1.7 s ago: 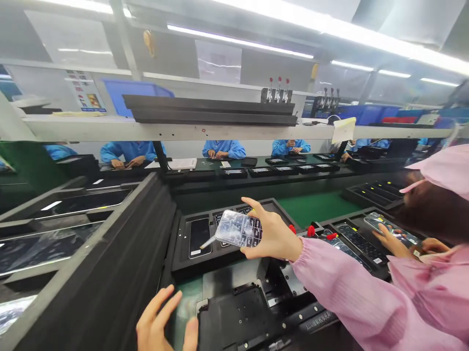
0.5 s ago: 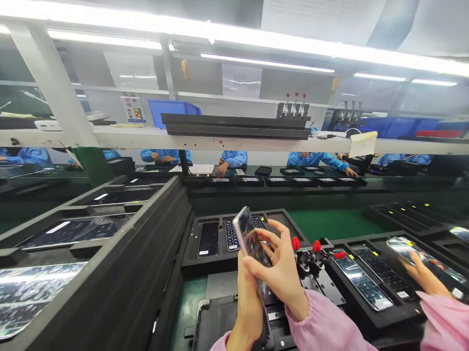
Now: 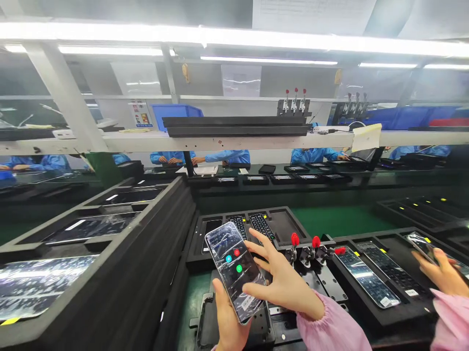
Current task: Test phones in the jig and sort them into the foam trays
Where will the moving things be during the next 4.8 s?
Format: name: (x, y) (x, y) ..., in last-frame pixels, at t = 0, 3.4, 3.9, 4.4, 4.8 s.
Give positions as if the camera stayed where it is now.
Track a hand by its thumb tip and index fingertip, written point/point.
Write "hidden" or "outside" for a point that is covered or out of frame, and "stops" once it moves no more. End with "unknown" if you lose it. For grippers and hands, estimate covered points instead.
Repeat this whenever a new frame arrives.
smartphone with clear protective film: (234, 271) (251, 298) (253, 299) (241, 296) (232, 288)
left hand: (221, 275)/(241, 259) (250, 320)/(243, 287) (263, 327)/(254, 308) (245, 334)/(242, 288) (221, 287)/(223, 272)

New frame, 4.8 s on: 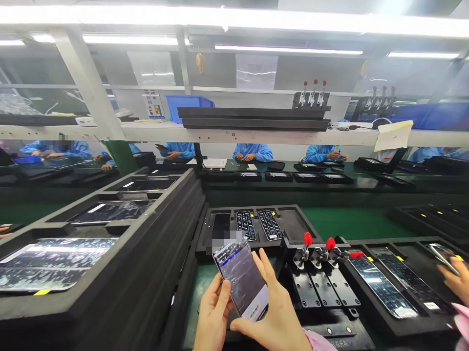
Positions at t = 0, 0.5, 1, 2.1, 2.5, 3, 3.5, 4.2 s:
smartphone with clear protective film: (243, 281) (245, 287) (246, 289) (250, 282) (270, 228) (301, 199) (292, 220) (292, 221)
left hand: (232, 279)/(233, 264) (232, 277)/(238, 269) (231, 279)/(238, 275) (236, 274)/(240, 273) (251, 217)/(259, 219) (293, 194)/(295, 196) (286, 203)/(285, 213) (287, 205)/(282, 214)
right hand: (242, 323)/(262, 250) (262, 283)/(266, 249) (264, 287)/(269, 250) (275, 270)/(269, 247) (284, 218)/(272, 221) (307, 194)/(307, 197) (297, 218)/(298, 220) (301, 234)/(295, 216)

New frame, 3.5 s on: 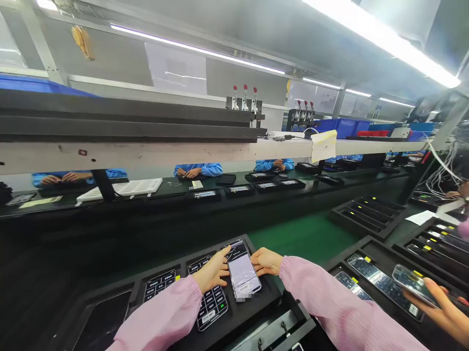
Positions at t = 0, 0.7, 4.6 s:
left hand: (230, 245)/(232, 259) (230, 251)/(228, 261) (80, 292)/(80, 280)
right hand: (248, 263)/(249, 267) (253, 296)/(245, 260) unknown

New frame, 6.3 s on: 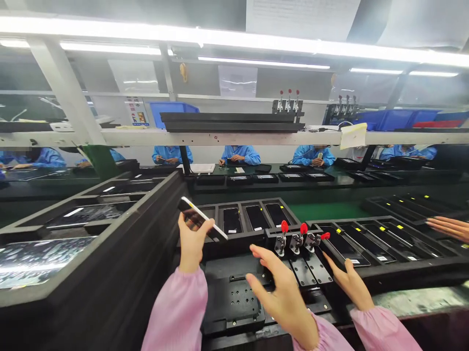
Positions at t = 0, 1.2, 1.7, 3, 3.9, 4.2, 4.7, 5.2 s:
smartphone with film and yellow tab: (203, 219) (226, 302) (225, 303) (229, 299) (261, 294) stops
black sliding jig cradle: (229, 300) (229, 300) (229, 300) (229, 300) (263, 304) stops
red-handled toggle clamp: (283, 235) (283, 235) (283, 235) (283, 235) (284, 241) (283, 255) stops
left hand: (210, 218)/(192, 210) (211, 281)/(216, 280) (210, 284)/(213, 285) (201, 281)/(204, 291) (240, 274)/(240, 281) (241, 278)/(242, 267) (237, 279)/(241, 264) (239, 214)/(236, 210)
right hand: (254, 279)/(252, 250) (226, 307)/(225, 283) (228, 293)/(226, 271) (254, 289)/(248, 280) (291, 241)/(286, 231) (283, 288)/(279, 273) (271, 313)/(269, 297) (253, 310)/(251, 294)

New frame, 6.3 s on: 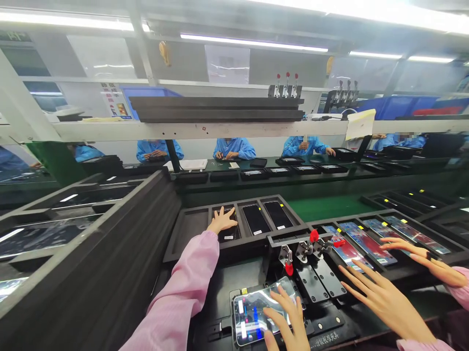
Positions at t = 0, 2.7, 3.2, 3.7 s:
smartphone with film and yellow tab: (267, 311) (267, 311) (267, 311) (288, 310)
black sliding jig cradle: (268, 319) (268, 319) (268, 319) (290, 318)
red-handled toggle clamp: (288, 263) (288, 263) (287, 261) (289, 244)
left hand: (233, 219)/(230, 213) (225, 214)/(218, 198) outside/(229, 296) outside/(257, 289)

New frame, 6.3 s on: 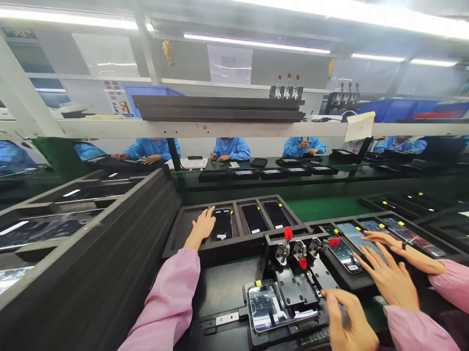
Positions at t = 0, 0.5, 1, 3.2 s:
smartphone with film and yellow tab: (283, 303) (283, 303) (288, 309) (304, 299)
black sliding jig cradle: (284, 311) (284, 311) (290, 319) (306, 307)
red-handled toggle clamp: (302, 257) (304, 257) (308, 246) (308, 246)
red-handled toggle clamp: (328, 243) (328, 243) (328, 243) (320, 253)
left hand: (218, 218)/(214, 209) (234, 283)/(237, 258) (245, 313)/(256, 290) unknown
right hand: (331, 288)/(326, 270) (399, 268)/(367, 255) (381, 250)/(362, 243) (359, 290)/(350, 274)

